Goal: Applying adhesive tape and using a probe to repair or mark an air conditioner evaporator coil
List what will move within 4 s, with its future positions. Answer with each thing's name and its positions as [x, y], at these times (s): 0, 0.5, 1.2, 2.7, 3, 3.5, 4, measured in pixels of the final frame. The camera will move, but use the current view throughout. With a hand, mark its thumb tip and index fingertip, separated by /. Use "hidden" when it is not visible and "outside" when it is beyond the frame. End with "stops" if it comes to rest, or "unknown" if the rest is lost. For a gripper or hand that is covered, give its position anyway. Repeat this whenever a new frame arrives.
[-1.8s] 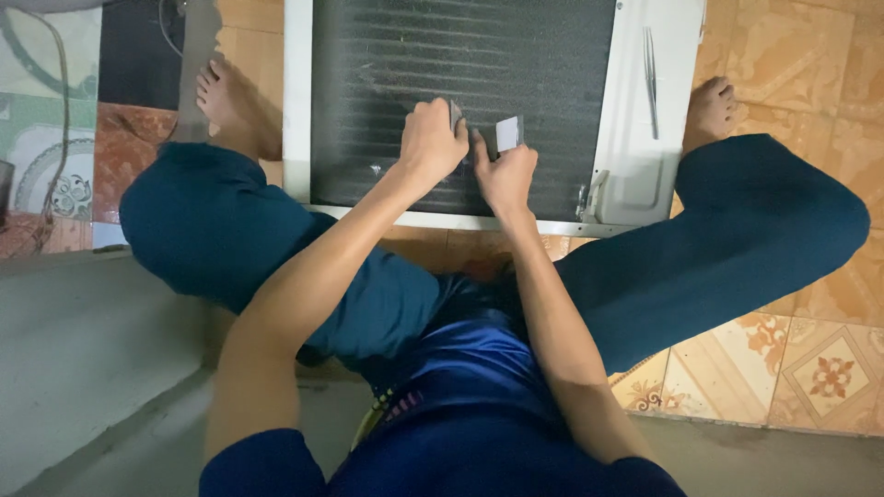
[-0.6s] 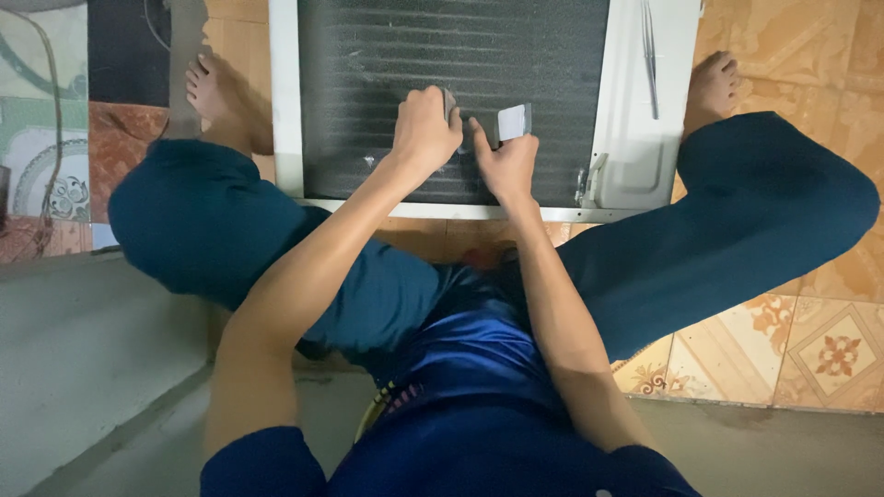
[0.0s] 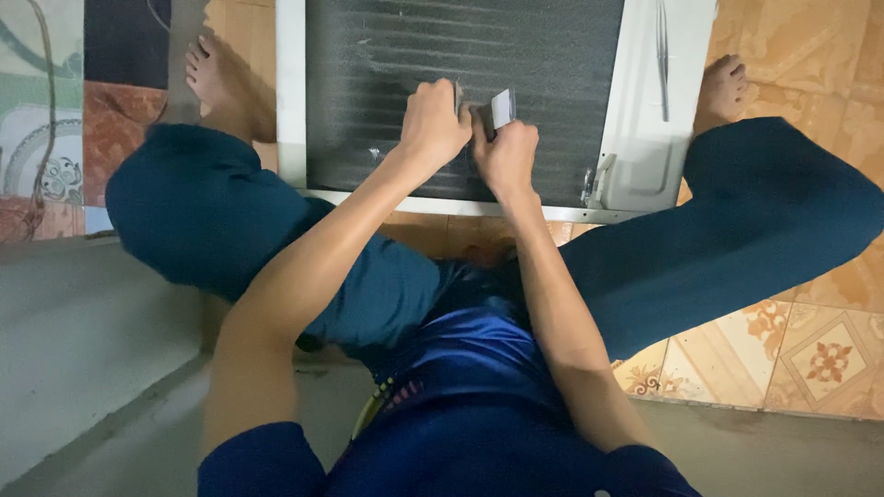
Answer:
metal plate with white label: [500, 110] [523, 119] [514, 148] [495, 154] [493, 146] [504, 130] [518, 140]
right hand: [477, 121]/[488, 133] [488, 117]/[498, 141] [484, 148]/[490, 156] [473, 156]/[483, 163] [474, 151]/[481, 155] [478, 131]/[489, 153] [482, 137]/[491, 132]

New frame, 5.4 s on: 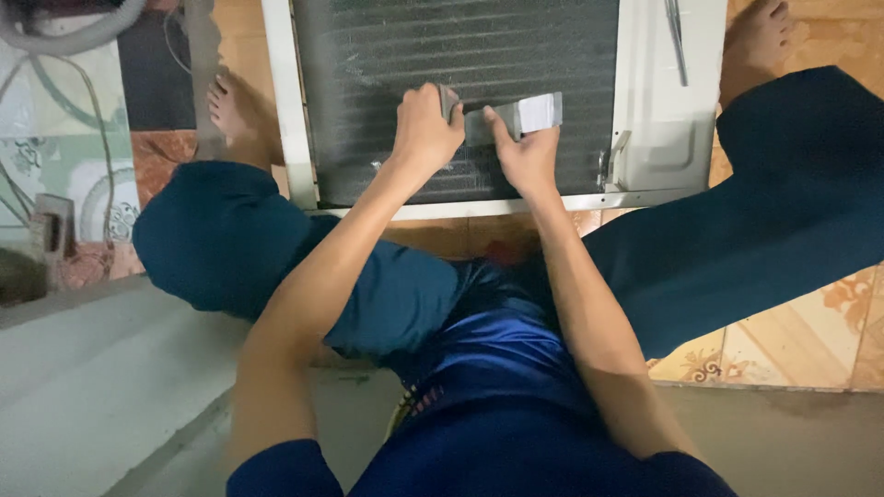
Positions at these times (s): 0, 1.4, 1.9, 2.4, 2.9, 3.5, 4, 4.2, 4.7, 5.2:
metal plate with white label: [524, 116] [524, 122] [519, 108] [509, 97] [517, 97] [514, 97] [490, 99] [501, 99] [516, 102] [522, 104]
right hand: [490, 112]/[500, 112] [493, 120]/[502, 141] [483, 108]/[492, 122] [478, 106]/[495, 130] [483, 104]/[494, 114] [482, 91]/[494, 125] [472, 107]/[482, 120] [473, 105]/[485, 115] [480, 106]/[488, 105] [487, 110]/[498, 107]

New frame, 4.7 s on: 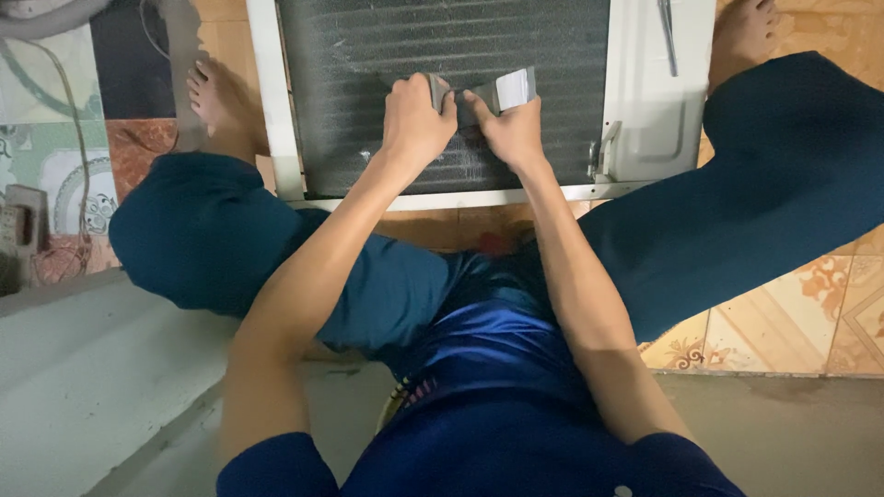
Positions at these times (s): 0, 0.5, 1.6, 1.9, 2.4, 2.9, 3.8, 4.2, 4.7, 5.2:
plain gray metal plate: [438, 91] [435, 92] [440, 96] [439, 96] [443, 108] [444, 109] [443, 117] [441, 117] [432, 104] [435, 92]
metal plate with white label: [508, 92] [514, 94] [480, 97] [498, 106] [494, 110] [504, 113] [508, 116] [477, 126] [523, 112] [514, 111]
left hand: [446, 101]/[440, 96] [443, 100]/[438, 96] [447, 109]/[440, 119] [447, 107]/[445, 116] [450, 108]/[440, 118] [455, 115]/[447, 123] [452, 124]/[447, 126] [456, 127]/[446, 134] [451, 108]/[446, 111] [444, 88]/[442, 90]
right hand: [472, 96]/[480, 95] [479, 101]/[490, 98] [462, 109]/[474, 119] [466, 111]/[474, 113] [466, 109]/[491, 138] [467, 105]/[485, 136] [466, 111]/[492, 137] [460, 140]/[473, 144] [485, 114]/[496, 114] [483, 102]/[494, 119]

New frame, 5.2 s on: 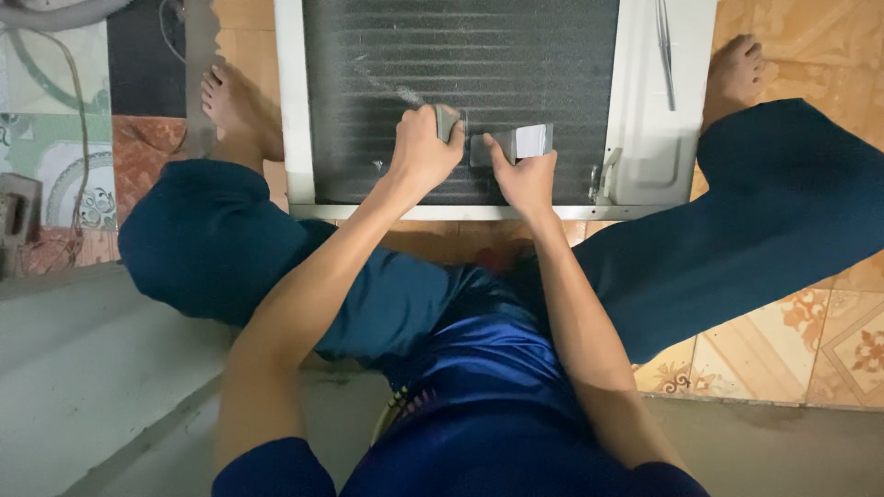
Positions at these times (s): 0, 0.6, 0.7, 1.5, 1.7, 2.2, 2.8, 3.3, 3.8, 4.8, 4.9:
plain gray metal plate: [446, 121] [450, 121] [451, 120] [454, 116] [453, 118] [452, 115] [454, 111] [451, 109] [451, 105] stops
metal plate with white label: [521, 144] [514, 142] [511, 139] [514, 136] [522, 140] [507, 137] [506, 123] [519, 124] [506, 124] [527, 116] [525, 118]
right hand: [492, 134]/[502, 150] [479, 137]/[496, 154] [473, 139]/[495, 154] [475, 128]/[487, 146] [484, 141]/[492, 139] [473, 132]/[493, 158] [471, 118]/[491, 155] [483, 121]/[497, 150] [474, 116]/[492, 151] [489, 115]/[500, 142] [487, 115]/[502, 143]

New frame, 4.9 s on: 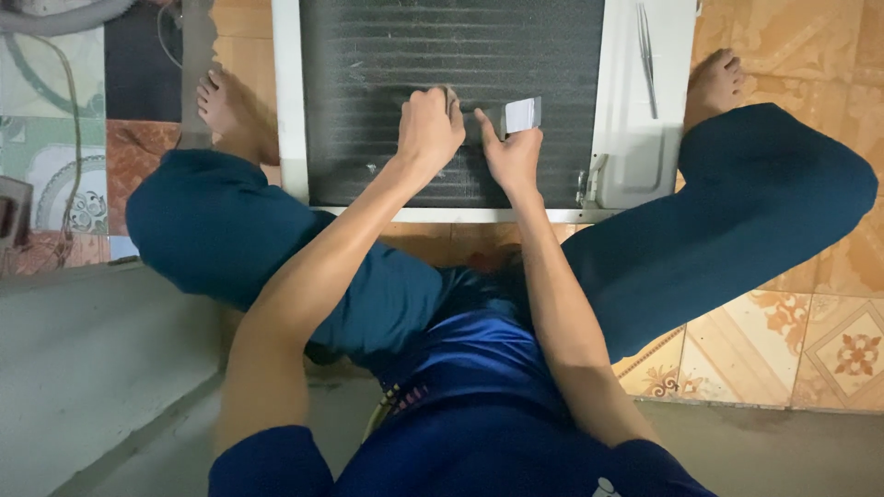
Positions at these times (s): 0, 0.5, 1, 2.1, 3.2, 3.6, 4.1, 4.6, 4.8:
plain gray metal plate: [450, 101] [449, 96] [448, 98] [442, 89] [410, 108] [426, 118] stops
metal plate with white label: [518, 117] [512, 114] [507, 111] [565, 109] [536, 109] [545, 101] [543, 115] stops
long metal tweezers: [646, 61] [646, 61] [646, 61] [646, 61] [646, 61] [646, 61] [646, 61] [598, 89] [518, 143]
left hand: [451, 107]/[453, 112] [452, 103]/[450, 110] [455, 100]/[448, 117] [440, 91]/[456, 29] [439, 123]/[440, 82] [422, 116]/[445, 63] [409, 111]/[439, 71] [409, 130]/[433, 79] [438, 130]/[445, 109]
right hand: [482, 115]/[496, 141] [477, 115]/[490, 137] [469, 113]/[487, 135] [546, 93]/[570, 63] [505, 112]/[508, 119] [533, 92]/[518, 105] [625, 76]/[656, 66] [606, 99]/[592, 98] [517, 166]/[527, 146]

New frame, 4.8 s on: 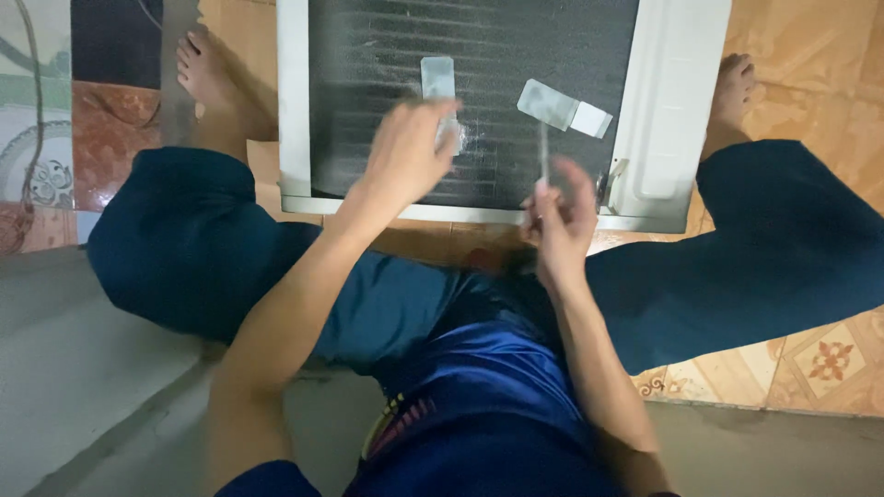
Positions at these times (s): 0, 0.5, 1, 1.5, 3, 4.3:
long metal tweezers: [543, 159] [484, 285] [501, 265] [498, 256] [489, 237] [481, 226]
left hand: [452, 132]/[460, 108] [468, 239]/[478, 245] [472, 246]/[491, 244] [502, 260]/[507, 250] [497, 258]/[501, 242] [483, 254]/[488, 236]
right hand: [539, 183]/[551, 160] [471, 360]/[481, 258] [484, 241]/[488, 224] [480, 242]/[484, 222] [475, 238]/[483, 216] [470, 236]/[477, 202]

